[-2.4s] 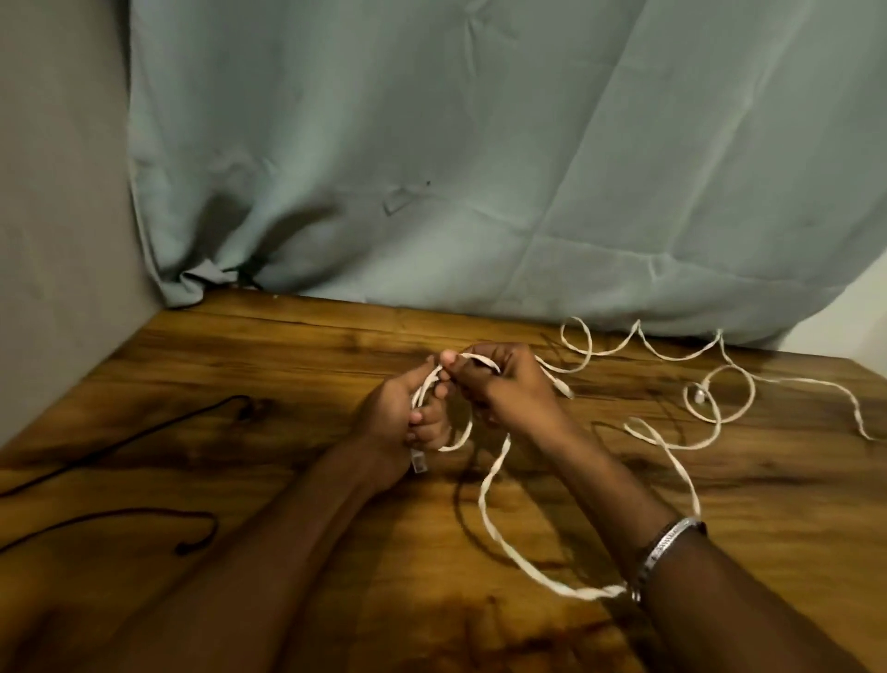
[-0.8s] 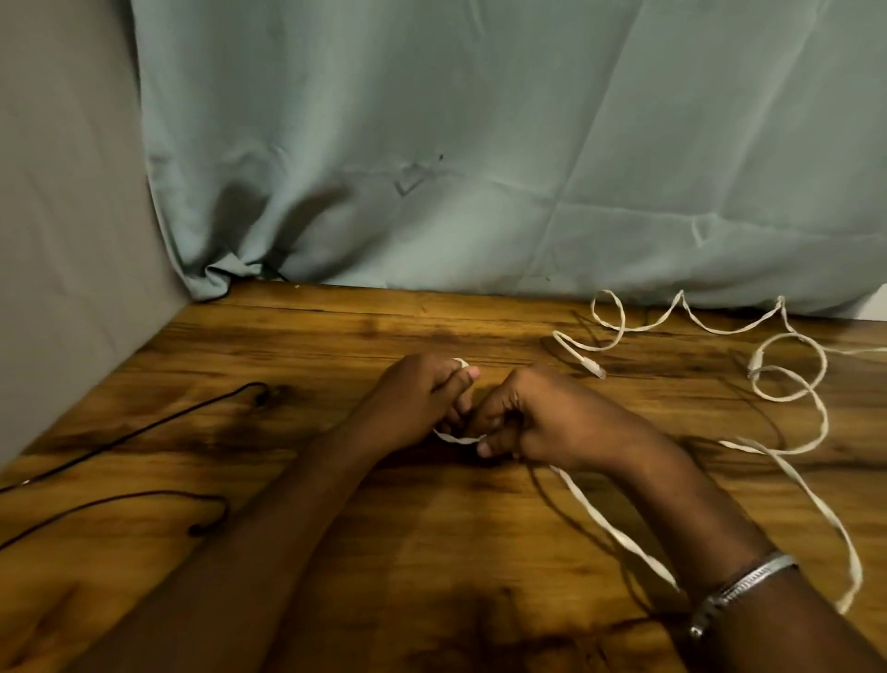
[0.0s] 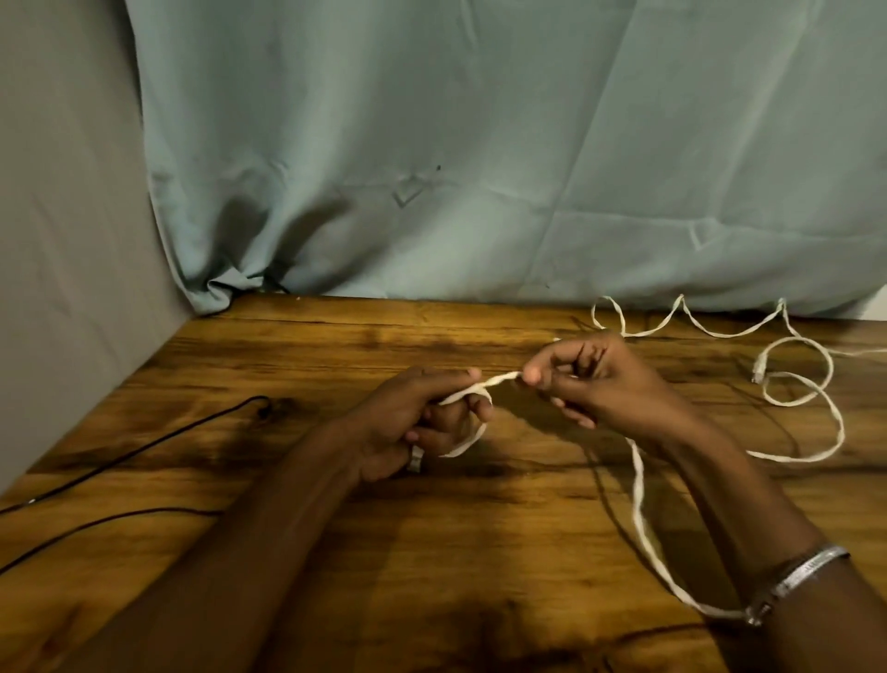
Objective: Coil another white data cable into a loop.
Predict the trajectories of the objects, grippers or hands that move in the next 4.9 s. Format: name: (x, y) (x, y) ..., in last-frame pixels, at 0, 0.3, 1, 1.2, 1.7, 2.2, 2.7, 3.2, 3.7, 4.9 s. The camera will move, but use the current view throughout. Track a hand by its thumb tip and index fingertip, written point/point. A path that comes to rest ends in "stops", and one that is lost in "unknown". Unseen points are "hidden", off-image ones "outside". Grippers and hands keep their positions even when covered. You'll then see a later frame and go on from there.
white data cable: (638, 479) (466, 383) (419, 416) (459, 434) (463, 401) (488, 407) (481, 425) (425, 366) (417, 361) (471, 434)
left hand: (478, 373)/(490, 423) (444, 331)/(437, 368) (431, 341)/(452, 355) (466, 360)/(462, 399) (481, 378)/(495, 391) (469, 346)/(464, 394) (463, 357)/(459, 387) (397, 326)/(404, 344) (404, 320)/(412, 349) (473, 346)/(475, 400)
right hand: (531, 380)/(522, 388) (473, 382)/(453, 396) (416, 460)/(410, 442) (427, 450)/(422, 430) (472, 378)/(473, 367) (488, 354)/(462, 383) (485, 365)/(460, 386) (458, 392)/(444, 368) (432, 445)/(390, 413) (466, 375)/(467, 370)

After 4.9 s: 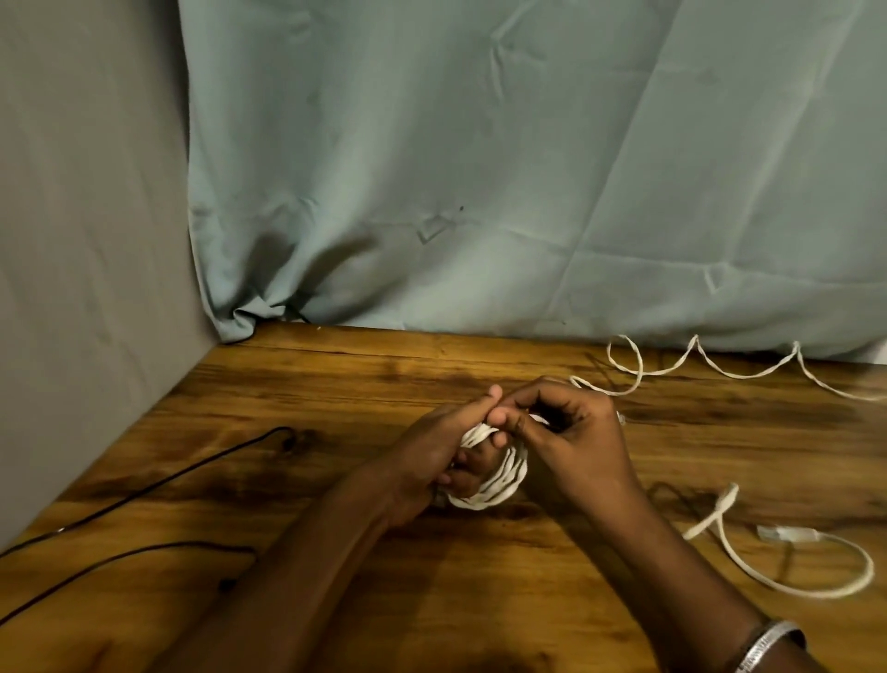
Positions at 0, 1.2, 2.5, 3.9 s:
white data cable: (499, 475) (448, 412) (499, 489) (476, 418)
left hand: (501, 386)/(503, 440) (432, 358)/(441, 400) (487, 376)/(524, 445) (450, 368)/(457, 397)
right hand: (494, 414)/(495, 410) (444, 503)/(425, 485) (475, 438)/(481, 394) (498, 404)/(488, 439)

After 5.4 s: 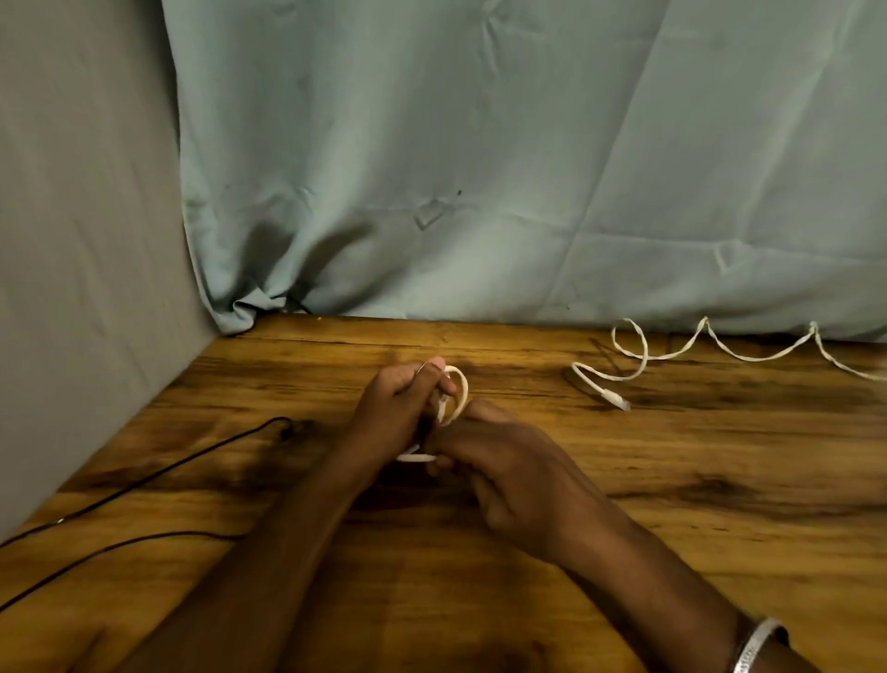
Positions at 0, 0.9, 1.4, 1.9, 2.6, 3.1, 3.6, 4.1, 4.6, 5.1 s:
white data cable: (455, 402) (478, 423) (493, 437) (473, 424) (465, 441) (463, 430) (486, 414) (488, 404) (470, 411) (442, 426)
left hand: (442, 356)/(458, 391) (476, 378)/(497, 421) (504, 400)/(486, 438) (464, 369)/(460, 405) (462, 415)/(469, 408) (461, 414)/(476, 411) (472, 405)/(486, 399) (477, 368)/(486, 348) (444, 368)/(463, 371) (427, 425)/(414, 383)
right hand: (464, 463)/(422, 457) (519, 380)/(497, 391) (541, 375)/(528, 390) (492, 390)/(464, 418) (469, 421)/(464, 440) (485, 390)/(460, 427) (514, 367)/(495, 417) (519, 359)/(500, 405) (484, 377)/(457, 394) (464, 384)/(458, 427)

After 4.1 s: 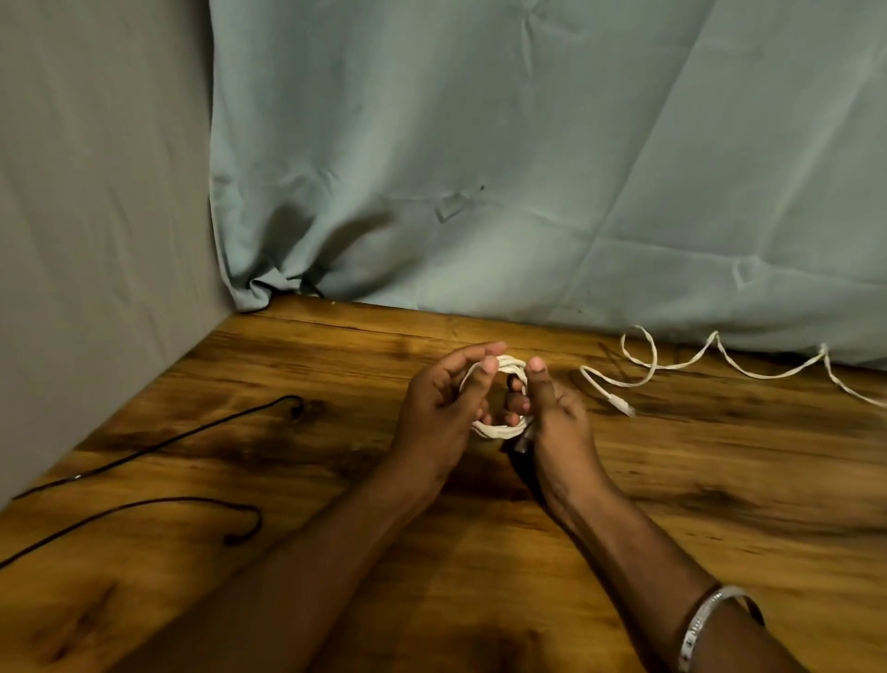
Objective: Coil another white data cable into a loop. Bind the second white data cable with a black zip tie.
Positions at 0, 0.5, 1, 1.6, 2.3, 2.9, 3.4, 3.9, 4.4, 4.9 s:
white data cable: (498, 398) (478, 404) (450, 417) (453, 421) (482, 386) (467, 395) (476, 388) stops
black zip tie: (146, 501) (146, 501) (146, 501) (317, 499) (339, 479) (374, 505) (396, 386) (385, 386) (400, 416) (408, 418)
left hand: (490, 362)/(500, 344) (456, 360)/(474, 364) (436, 414)/(425, 373) (296, 487)/(319, 459) (384, 396)/(406, 377) (372, 492)/(386, 484) (377, 389)/(393, 386) (378, 378)/(385, 385) (389, 407)/(378, 433) (396, 411)/(399, 427)
right hand: (531, 357)/(510, 400) (495, 371)/(467, 386) (474, 378)/(465, 419) (478, 378)/(467, 416) (504, 352)/(487, 382) (485, 359)/(480, 394) (502, 355)/(490, 383) (503, 354)/(490, 381) (502, 349)/(487, 381) (501, 353)/(491, 390)

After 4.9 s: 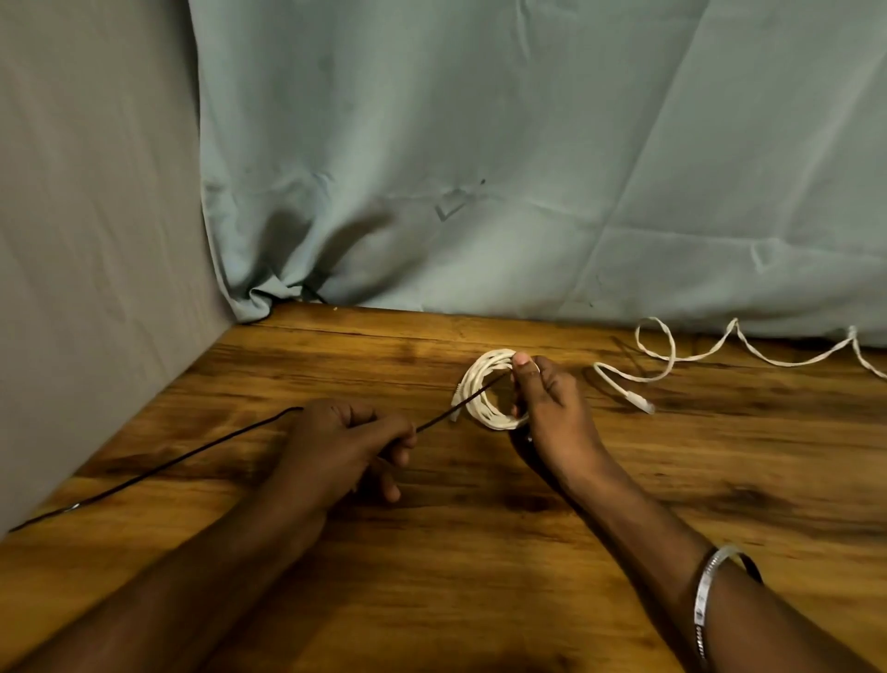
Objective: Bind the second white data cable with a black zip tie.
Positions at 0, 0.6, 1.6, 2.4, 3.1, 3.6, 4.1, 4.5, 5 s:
white data cable: (493, 390) (453, 405) (488, 426) (490, 425) (492, 424) (490, 424) (473, 428) stops
black zip tie: (423, 427) (435, 405) (444, 402) (492, 462) (501, 454) (497, 454) (459, 459) (451, 451) (448, 455)
left hand: (410, 422)/(415, 440) (424, 409)/(436, 417) (406, 369)/(431, 383) (468, 516)/(474, 497) (476, 549)/(499, 511) (473, 468)/(484, 455) (422, 395)/(436, 395) stops
right hand: (519, 353)/(510, 393) (469, 374)/(455, 365) (490, 373)/(476, 373) (490, 371)/(482, 367) (491, 372)/(481, 367) (491, 372)/(480, 376) (454, 391)/(459, 411) stops

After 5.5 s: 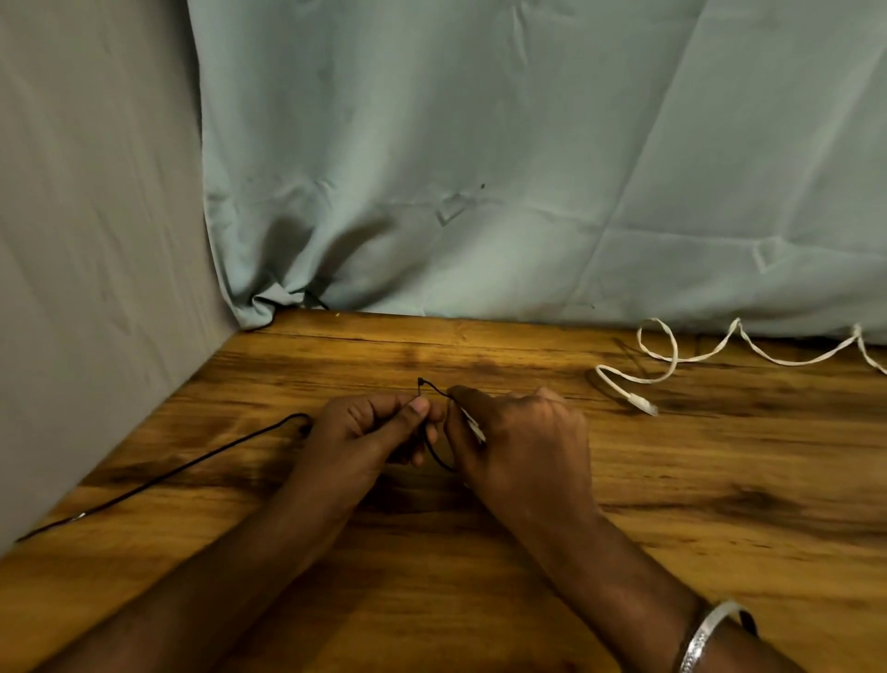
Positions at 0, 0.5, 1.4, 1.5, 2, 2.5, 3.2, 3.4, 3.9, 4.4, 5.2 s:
white data cable: (475, 427) (478, 426) (473, 431) (473, 431) (470, 434) (471, 434) (463, 468) (465, 471) (465, 483) (462, 458) (445, 431)
black zip tie: (448, 466) (441, 470) (447, 474) (449, 467) (442, 465) (442, 461) (438, 476) (427, 435) (394, 379) (437, 395) (407, 385)
left hand: (421, 403)/(442, 418) (413, 403)/(428, 426) (418, 412)/(437, 431) (413, 406)/(435, 405) (405, 401)/(428, 415) (427, 403)/(445, 429) (420, 404)/(421, 400) (392, 367)/(396, 367) (359, 336)/(365, 339) (463, 453)/(463, 422) (433, 432)/(449, 411)
right hand: (453, 402)/(461, 413) (460, 402)/(463, 404) (469, 409)/(474, 416) (464, 415)/(470, 425) (433, 411)/(430, 391) (441, 406)/(438, 409) (433, 414)/(424, 398) (430, 420)/(427, 409) (433, 427)/(424, 428) (471, 370)/(437, 384) (457, 435)/(448, 402)

